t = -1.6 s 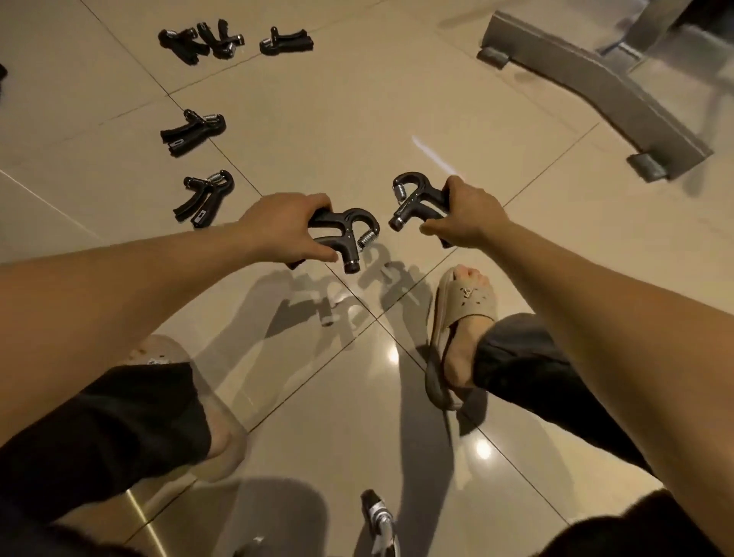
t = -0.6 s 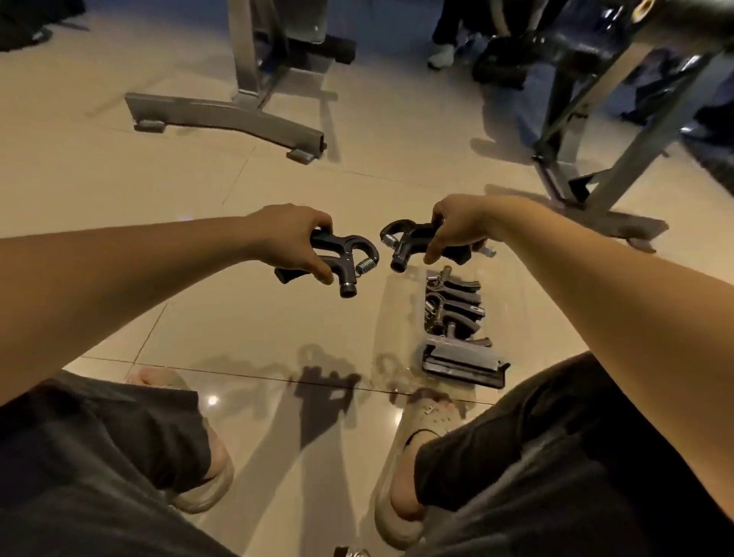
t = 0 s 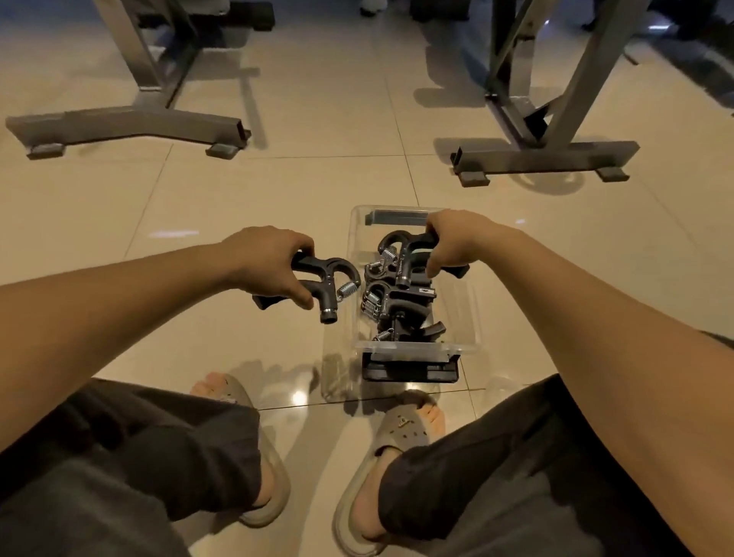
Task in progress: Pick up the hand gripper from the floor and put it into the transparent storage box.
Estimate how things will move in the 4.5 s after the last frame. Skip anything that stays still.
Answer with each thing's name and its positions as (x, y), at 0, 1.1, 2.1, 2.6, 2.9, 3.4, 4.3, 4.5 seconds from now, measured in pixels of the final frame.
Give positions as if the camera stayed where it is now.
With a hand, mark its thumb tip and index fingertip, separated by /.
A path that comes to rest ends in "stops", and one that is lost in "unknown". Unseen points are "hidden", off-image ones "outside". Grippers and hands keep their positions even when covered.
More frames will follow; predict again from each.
black hand gripper: (315, 284) (337, 254) (321, 252) (341, 234) (343, 241) (329, 212) (403, 228) (403, 251)
black hand gripper: (413, 255) (394, 301) (388, 297) (396, 300) stops
left hand: (318, 300)/(311, 264) (334, 264)/(329, 240) (320, 264)/(313, 240) (342, 247)/(326, 223) (345, 212)/(338, 206) (308, 180)/(314, 164) (361, 273)/(360, 226) (362, 284)/(361, 223)
right hand: (424, 273)/(427, 243) (400, 306)/(404, 279) (391, 284)/(395, 255) (363, 220)/(366, 229) (359, 205)/(360, 213) (359, 199)/(368, 185) (410, 241)/(410, 215) (411, 264)/(411, 237)

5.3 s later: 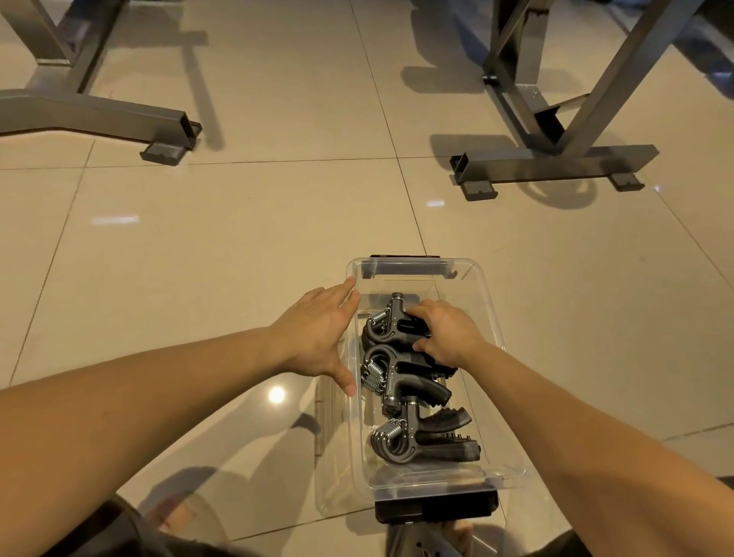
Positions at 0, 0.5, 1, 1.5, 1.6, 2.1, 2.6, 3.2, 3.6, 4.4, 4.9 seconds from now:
left hand: (364, 393)/(359, 284) (362, 394)/(356, 286) (257, 451)/(255, 365) outside outside outside outside outside outside outside outside
right hand: (413, 342)/(407, 307) (411, 336)/(415, 299) (296, 385)/(310, 344) outside outside outside outside outside outside outside outside

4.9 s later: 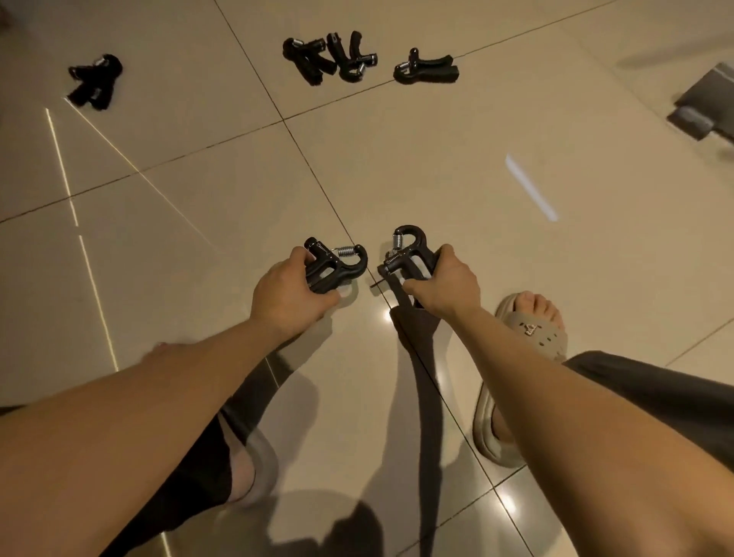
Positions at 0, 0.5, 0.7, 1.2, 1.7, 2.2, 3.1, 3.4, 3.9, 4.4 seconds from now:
black hand gripper: (331, 266) (394, 281) (432, 329) outside outside outside outside outside outside outside
black hand gripper: (409, 258) (547, 343) (648, 467) hidden hidden hidden hidden hidden outside outside
left hand: (340, 293)/(316, 264) (398, 358)/(376, 299) (433, 443)/(414, 362) outside unknown
right hand: (406, 282)/(432, 267) (520, 348)/(550, 324) (587, 434)/(627, 405) outside unknown

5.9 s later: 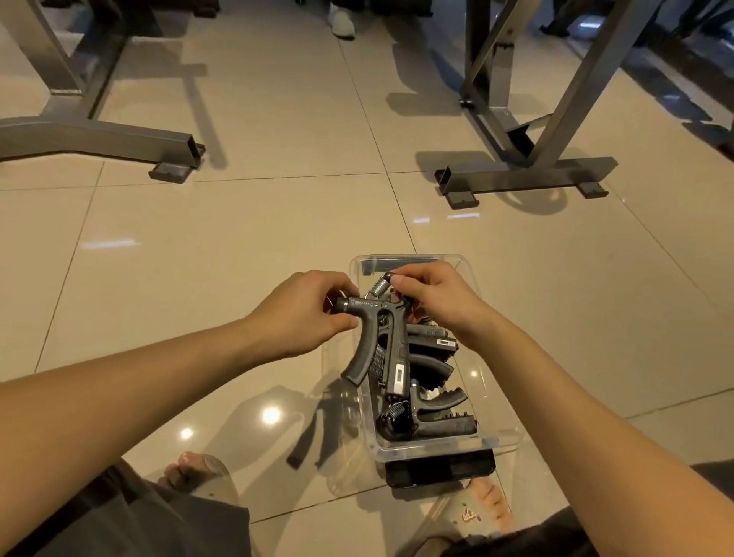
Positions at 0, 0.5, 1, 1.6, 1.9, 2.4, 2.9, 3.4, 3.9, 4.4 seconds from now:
black hand gripper: (381, 327) (368, 308) (374, 317) (395, 334) (414, 388) (417, 411) (418, 413) (421, 422) stops
left hand: (359, 320)/(361, 301) (362, 281)/(344, 286) (371, 285)/(362, 285) (393, 309)/(380, 305) (363, 385)/(359, 309) (373, 398)/(359, 310) (373, 399)/(361, 309) (376, 398)/(375, 311) (310, 493)/(311, 392) outside
right hand: (395, 278)/(383, 283) (365, 317)/(371, 295) (394, 302)/(384, 301) (412, 358)/(407, 315) (440, 406)/(427, 367) (441, 427)/(435, 395) (443, 425)/(433, 394) (430, 387)/(425, 363) (366, 411)/(373, 390) (48, 529)/(92, 501)

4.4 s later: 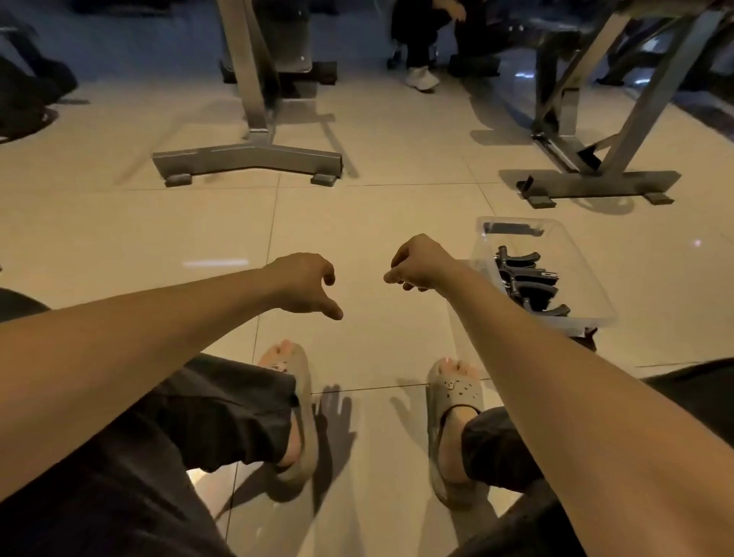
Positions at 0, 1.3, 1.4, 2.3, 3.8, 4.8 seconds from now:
left hand: (345, 312)/(331, 281) outside outside outside outside outside
right hand: (386, 281)/(396, 279) outside outside outside outside outside/(13, 260)

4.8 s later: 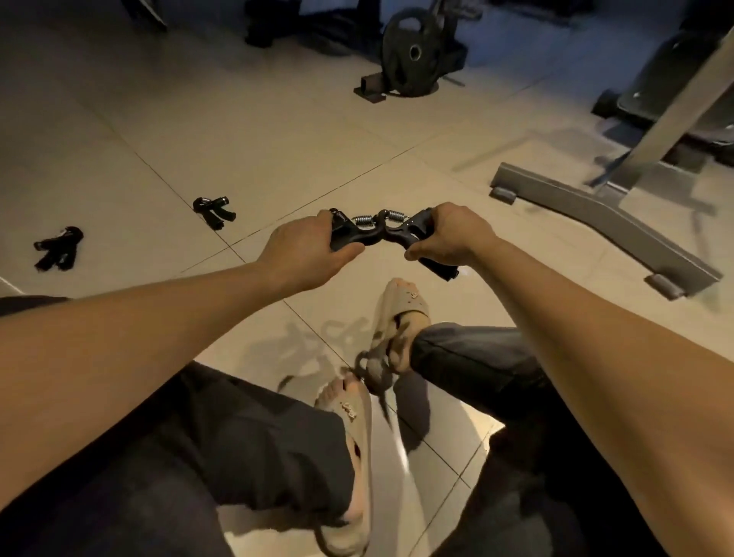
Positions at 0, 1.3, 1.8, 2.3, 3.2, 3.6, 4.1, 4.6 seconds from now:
black hand gripper: (415, 235) outside hidden outside outside outside stops
black hand gripper: (347, 231) outside outside outside outside outside outside outside
left hand: (361, 241)/(332, 229) outside outside outside outside outside outside outside
right hand: (406, 255)/(420, 244) outside outside outside outside outside outside outside

